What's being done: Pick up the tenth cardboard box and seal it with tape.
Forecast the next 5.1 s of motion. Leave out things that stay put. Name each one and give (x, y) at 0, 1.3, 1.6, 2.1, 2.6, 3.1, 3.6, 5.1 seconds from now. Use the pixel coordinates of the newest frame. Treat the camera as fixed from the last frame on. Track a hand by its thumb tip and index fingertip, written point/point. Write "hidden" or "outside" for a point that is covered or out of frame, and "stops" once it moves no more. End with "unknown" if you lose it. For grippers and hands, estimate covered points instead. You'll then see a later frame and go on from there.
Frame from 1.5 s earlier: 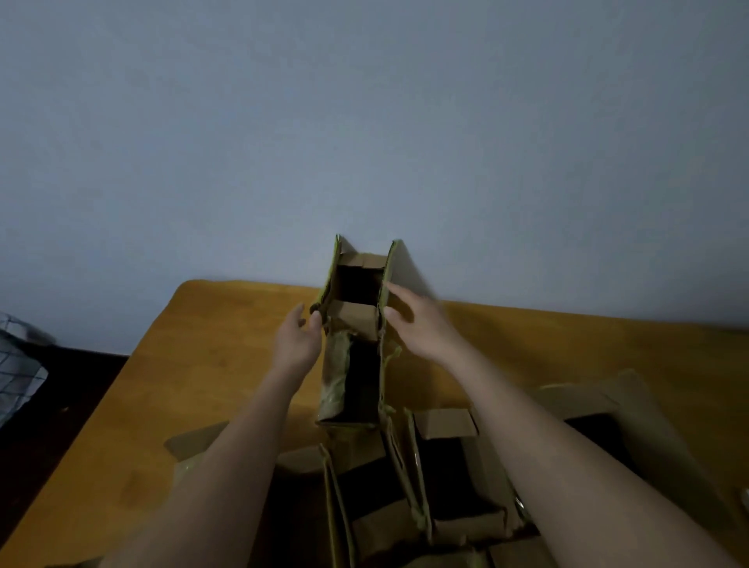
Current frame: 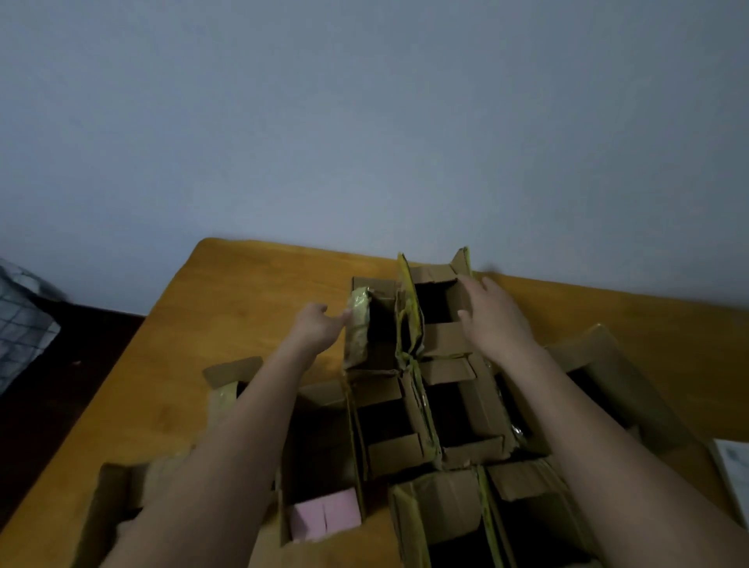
narrow open cardboard box: (232, 392) (253, 473) (244, 451) (297, 327) (297, 336) (298, 345) stops
cardboard box with folded inner flaps: (131, 504) (133, 534) (110, 492) (133, 457) (169, 451) outside outside outside
left hand: (348, 306)/(322, 304) (49, 535)/(62, 539) (17, 529)/(29, 527) (55, 486)/(56, 496) (96, 480)/(98, 483) outside outside outside/(193, 542)
right hand: (461, 309)/(462, 273) (266, 552)/(255, 517) (262, 479)/(253, 452) (302, 391)/(299, 378) (278, 407)/(298, 372) outside/(249, 514) outside outside

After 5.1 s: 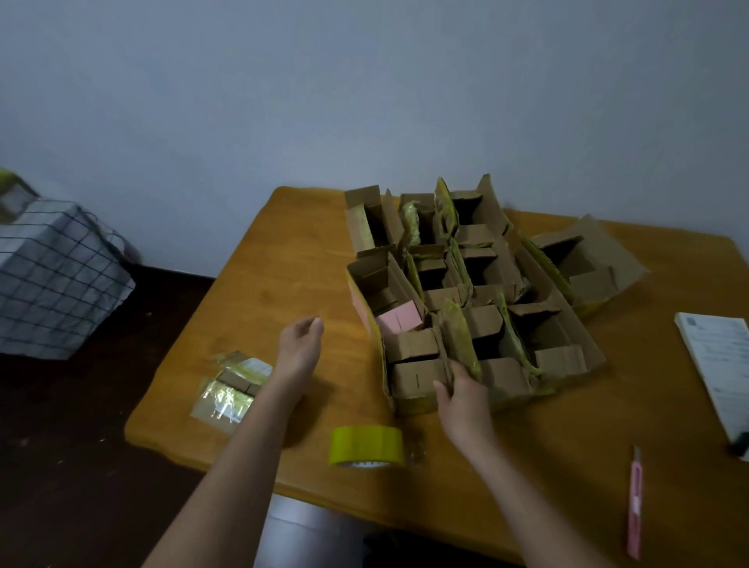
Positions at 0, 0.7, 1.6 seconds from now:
small cardboard box with shiny tape and white label: (235, 392) (240, 397) (576, 456)
left hand: (317, 316)/(318, 316) (219, 397)/(196, 392) (539, 436)/(502, 382)
right hand: (436, 379)/(450, 357) (253, 394)/(268, 357) (598, 506)/(603, 426)

